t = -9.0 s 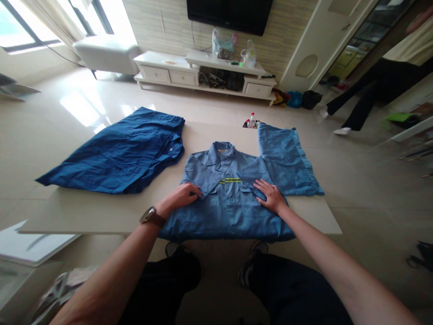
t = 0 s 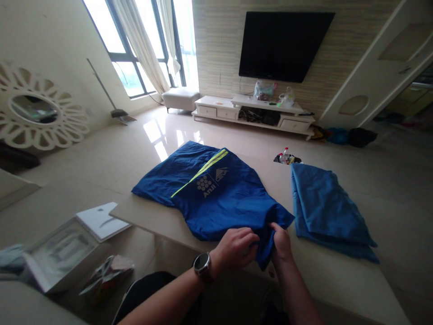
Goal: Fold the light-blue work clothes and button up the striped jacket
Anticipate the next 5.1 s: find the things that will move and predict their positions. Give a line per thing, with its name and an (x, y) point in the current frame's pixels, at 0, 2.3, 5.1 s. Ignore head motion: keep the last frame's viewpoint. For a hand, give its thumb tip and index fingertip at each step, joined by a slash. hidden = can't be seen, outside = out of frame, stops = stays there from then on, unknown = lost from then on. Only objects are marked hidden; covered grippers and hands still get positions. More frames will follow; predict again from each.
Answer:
dark-blue jacket with yellow stripes: (227, 200) hidden (258, 227)

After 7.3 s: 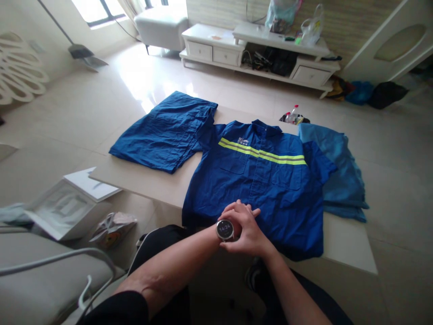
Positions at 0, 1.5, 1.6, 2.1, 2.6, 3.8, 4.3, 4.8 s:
dark-blue jacket with yellow stripes: (257, 187) (254, 179) (253, 178) (253, 173) (252, 177) (258, 174) stops
left hand: (249, 234)/(243, 224) (237, 205)/(240, 184) (236, 204)/(239, 183) (234, 194)/(238, 176) (234, 197)/(239, 181) (263, 192)/(258, 199) (259, 197)/(255, 203) (257, 197)/(252, 204)
right hand: (221, 244)/(220, 223) (255, 221)/(261, 202) (254, 222)/(260, 200) (256, 209)/(256, 191) (230, 242)/(225, 227) (259, 196)/(256, 193) (260, 194)/(260, 190) (260, 193)/(261, 200)

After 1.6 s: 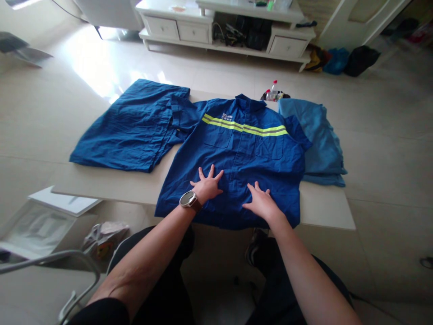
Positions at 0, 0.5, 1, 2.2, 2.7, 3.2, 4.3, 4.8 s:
left hand: (223, 192)/(223, 171) (219, 182)/(221, 164) (220, 185)/(223, 169) (244, 175)/(242, 183) (243, 180)/(239, 187) (241, 181)/(236, 189) (261, 236)/(257, 252) (235, 210)/(239, 193)
right hand: (243, 206)/(247, 184) (243, 193)/(242, 175) (220, 229)/(214, 216) (241, 180)/(238, 178) (243, 178)/(243, 174) (243, 177)/(245, 183) (235, 191)/(246, 185) (250, 188)/(246, 188)

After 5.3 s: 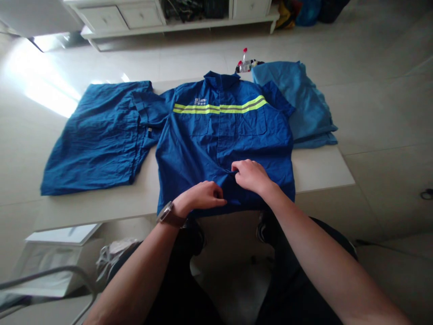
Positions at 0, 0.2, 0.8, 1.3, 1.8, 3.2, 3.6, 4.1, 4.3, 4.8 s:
left hand: (225, 199)/(222, 203) (228, 179)/(219, 180) (220, 172)/(225, 169) (214, 171)/(220, 167) (214, 170)/(223, 166) (214, 182)/(216, 187) (228, 192)/(222, 184) (221, 200)/(230, 199) (220, 221)/(226, 222) (223, 181)/(221, 175)
right hand: (240, 173)/(232, 173) (235, 171)/(228, 172) (228, 166)/(226, 168) (225, 165)/(224, 170) (227, 165)/(225, 167) (229, 170)/(235, 166) (241, 161)/(242, 159) (243, 161)/(245, 159) (243, 164)/(244, 163) (234, 182)/(233, 184)

